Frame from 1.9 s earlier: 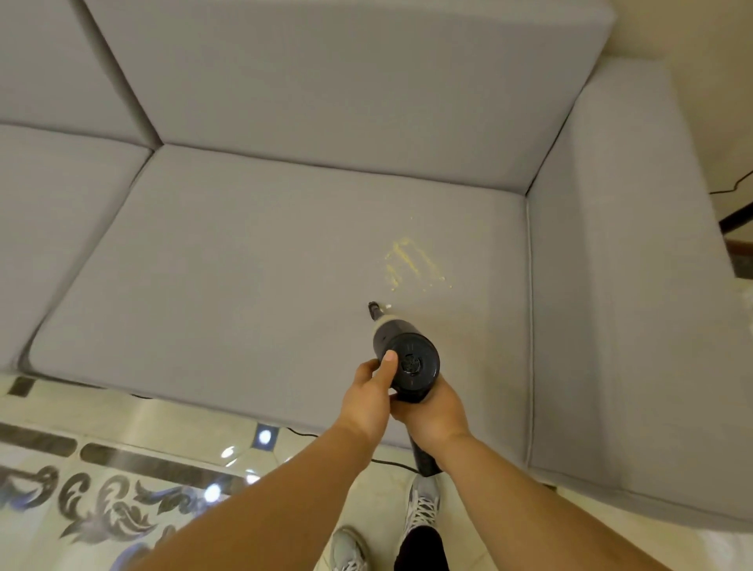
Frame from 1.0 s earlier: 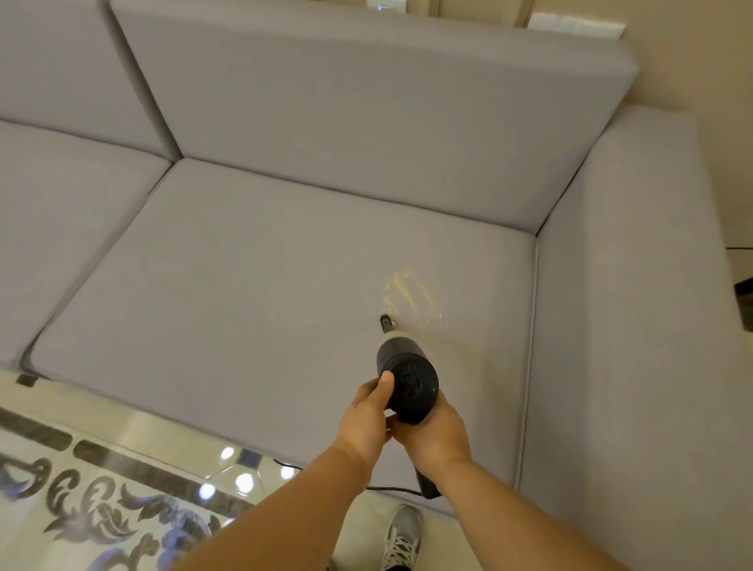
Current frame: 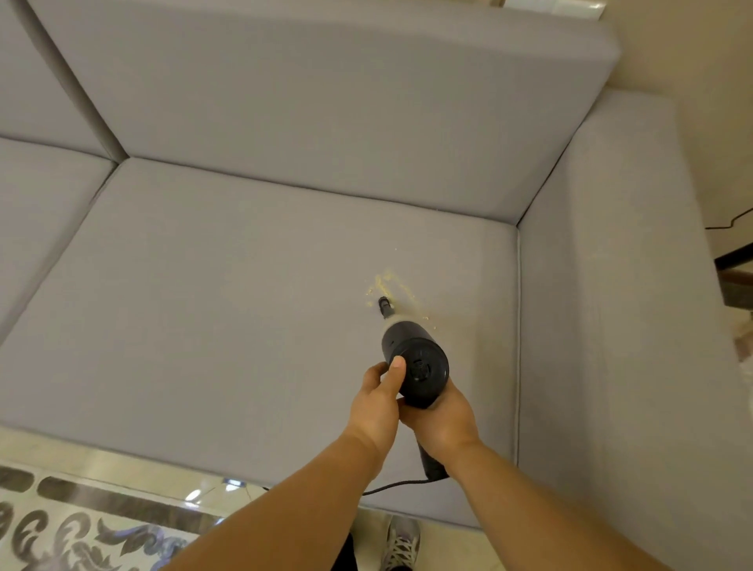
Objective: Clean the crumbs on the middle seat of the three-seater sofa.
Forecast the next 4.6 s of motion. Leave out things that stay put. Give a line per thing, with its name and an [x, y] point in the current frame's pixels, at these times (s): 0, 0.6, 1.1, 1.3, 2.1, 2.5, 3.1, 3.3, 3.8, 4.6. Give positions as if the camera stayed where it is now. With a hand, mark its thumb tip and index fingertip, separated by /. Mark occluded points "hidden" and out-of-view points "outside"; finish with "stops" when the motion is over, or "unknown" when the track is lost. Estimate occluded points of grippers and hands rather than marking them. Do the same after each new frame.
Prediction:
black handheld vacuum cleaner: [414, 356] [356, 335] [358, 321] [310, 311] [288, 311] [315, 333] [384, 347] [346, 355] [391, 329] [436, 338]
left hand: [401, 358]/[399, 360] [341, 332]/[342, 338] [337, 317]/[342, 324] [287, 307]/[296, 318] [264, 305]/[274, 318] [290, 330]/[298, 340] [367, 345]/[369, 354] [330, 351]/[331, 364] [375, 327]/[376, 333] [425, 333]/[417, 343]
right hand: [392, 402]/[405, 373] [337, 381]/[350, 354] [337, 364]/[351, 341] [293, 356]/[306, 332] [272, 355]/[285, 330] [299, 376]/[310, 357] [366, 392]/[378, 368] [338, 408]/[341, 379] [374, 368]/[386, 344] [419, 393]/[424, 368]

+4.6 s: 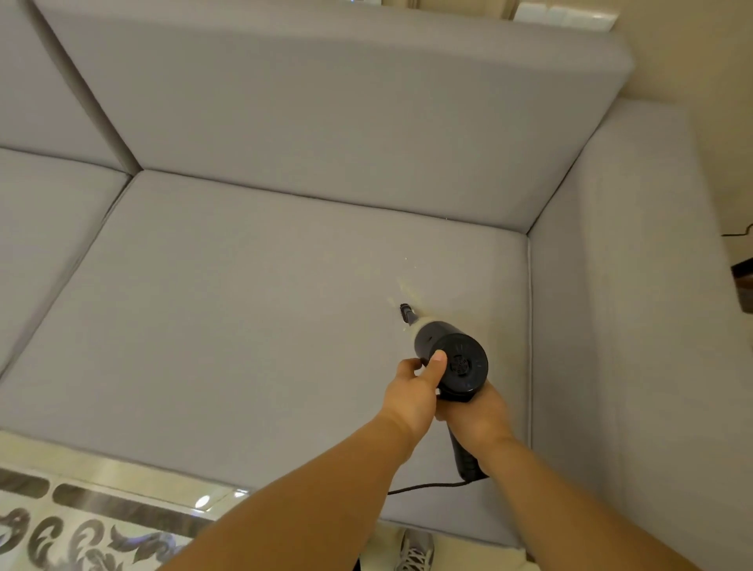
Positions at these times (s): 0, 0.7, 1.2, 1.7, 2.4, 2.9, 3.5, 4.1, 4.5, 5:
black handheld vacuum cleaner: [451, 354] [459, 392] [447, 367] [431, 347] [438, 388] [423, 435] [462, 402] [513, 414] [478, 416] [470, 401]
left hand: [440, 351]/[432, 359] [456, 395]/[433, 387] [442, 365]/[424, 363] [421, 343]/[411, 347] [422, 388]/[421, 388] [416, 444]/[407, 440] [455, 411]/[448, 406] [510, 420]/[490, 412] [474, 419]/[456, 411] [462, 400]/[450, 394]
right hand: [434, 409]/[438, 384] [433, 446]/[443, 419] [423, 413]/[432, 388] [410, 391]/[418, 370] [414, 430]/[429, 408] [409, 482]/[416, 455] [444, 444]/[451, 418] [483, 459]/[495, 435] [450, 457]/[465, 439] [444, 440]/[457, 421]

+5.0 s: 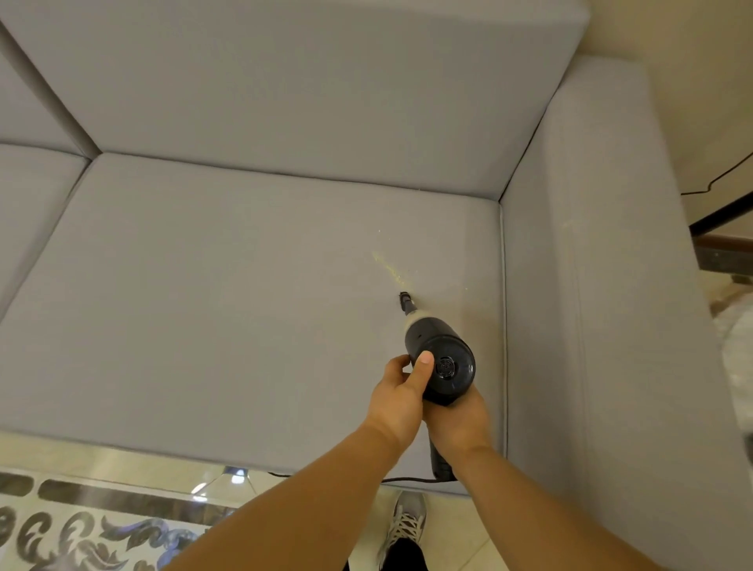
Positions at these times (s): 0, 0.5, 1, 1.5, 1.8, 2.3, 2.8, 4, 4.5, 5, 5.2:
black handheld vacuum cleaner: [438, 354] [428, 326] [382, 276] [382, 263] [381, 244] [374, 226] [409, 243] [462, 271] [444, 297] [474, 289] [470, 302]
left hand: [427, 351]/[418, 350] [417, 318]/[409, 319] [366, 264]/[367, 273] [366, 248]/[368, 261] [363, 228]/[365, 243] [360, 210]/[360, 227] [395, 228]/[395, 243] [455, 257]/[442, 272] [437, 284]/[424, 297] [465, 276]/[452, 289] [464, 291]/[451, 303]
right hand: [414, 395]/[427, 376] [399, 361]/[411, 346] [358, 309]/[371, 294] [356, 299]/[371, 286] [357, 273]/[374, 263] [354, 262]/[365, 249] [389, 276]/[401, 265] [445, 313]/[448, 300] [428, 341]/[431, 325] [451, 330]/[461, 313] [449, 345]/[455, 327]

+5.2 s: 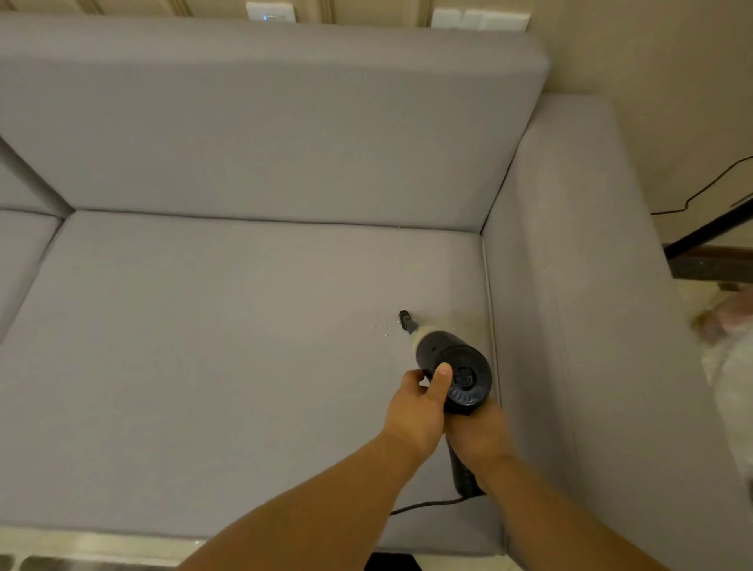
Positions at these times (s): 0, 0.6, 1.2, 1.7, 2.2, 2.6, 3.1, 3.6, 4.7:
black handheld vacuum cleaner: [452, 367] [417, 388] [401, 355] [422, 367] [384, 415] [381, 481] [416, 502] [471, 438] [444, 405]
left hand: [444, 361]/[433, 367] [407, 385]/[397, 386] [387, 354]/[382, 356] [407, 360]/[403, 369] [370, 414]/[365, 413] [364, 490]/[361, 483] [404, 511]/[397, 497] [462, 442]/[452, 432] [434, 407]/[426, 406]
right hand: [434, 413]/[438, 395] [398, 435]/[402, 423] [385, 397]/[390, 388] [405, 408]/[411, 393] [370, 464]/[373, 442] [368, 541]/[370, 517] [395, 556]/[406, 527] [444, 480]/[452, 465] [424, 446]/[432, 430]

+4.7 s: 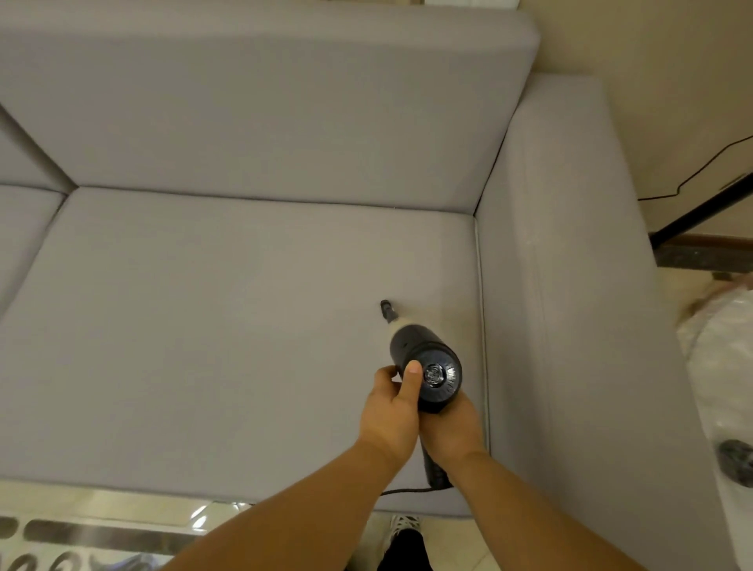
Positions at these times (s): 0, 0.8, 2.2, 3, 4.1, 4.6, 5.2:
black handheld vacuum cleaner: [425, 361] [455, 393] [362, 415] [346, 461] [374, 374] [349, 354] [407, 331]
left hand: [413, 360]/[408, 364] [438, 391]/[434, 392] [335, 420]/[342, 416] [319, 469]/[326, 464] [348, 376]/[351, 373] [334, 352]/[334, 356] [391, 325]/[387, 332]
right hand: [406, 401]/[414, 386] [429, 434]/[437, 422] [337, 460]/[354, 433] [323, 514]/[335, 491] [347, 419]/[362, 394] [328, 400]/[337, 377] [383, 373]/[393, 358]

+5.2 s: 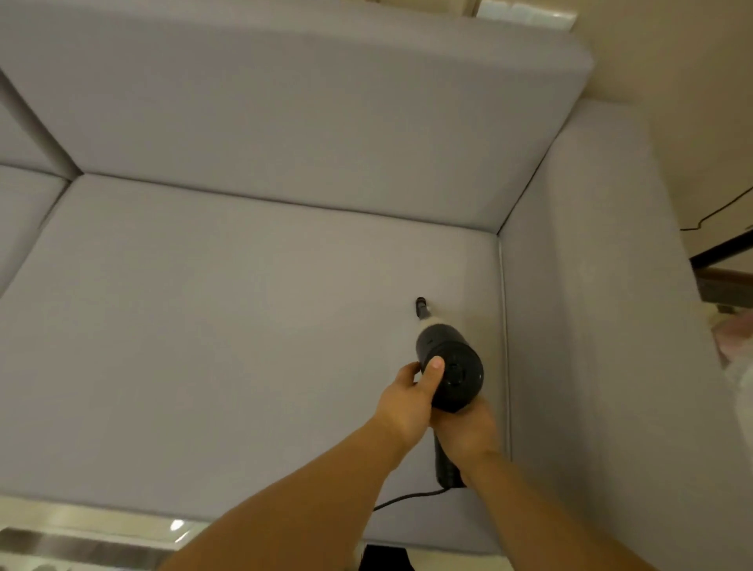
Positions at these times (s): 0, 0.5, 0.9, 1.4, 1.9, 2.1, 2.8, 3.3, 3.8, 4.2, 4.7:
black handheld vacuum cleaner: [448, 361] [342, 376] [325, 340] [387, 282] [318, 290] [322, 284] [261, 451] [379, 507] [240, 554] [313, 546] outside
left hand: [439, 356]/[425, 360] [324, 373]/[322, 380] [304, 337]/[308, 347] [371, 270]/[367, 285] [304, 280]/[303, 298] [306, 275]/[308, 293] [234, 468]/[248, 464] [349, 524]/[356, 506] outside outside/[294, 563] outside
right hand: [420, 404]/[429, 387] [329, 437]/[334, 404] [311, 394]/[317, 364] [363, 326]/[376, 305] [313, 337]/[313, 315] [319, 333]/[320, 310] [256, 523]/[263, 475] [349, 560]/[374, 520] outside/[250, 560] outside/[323, 553] outside

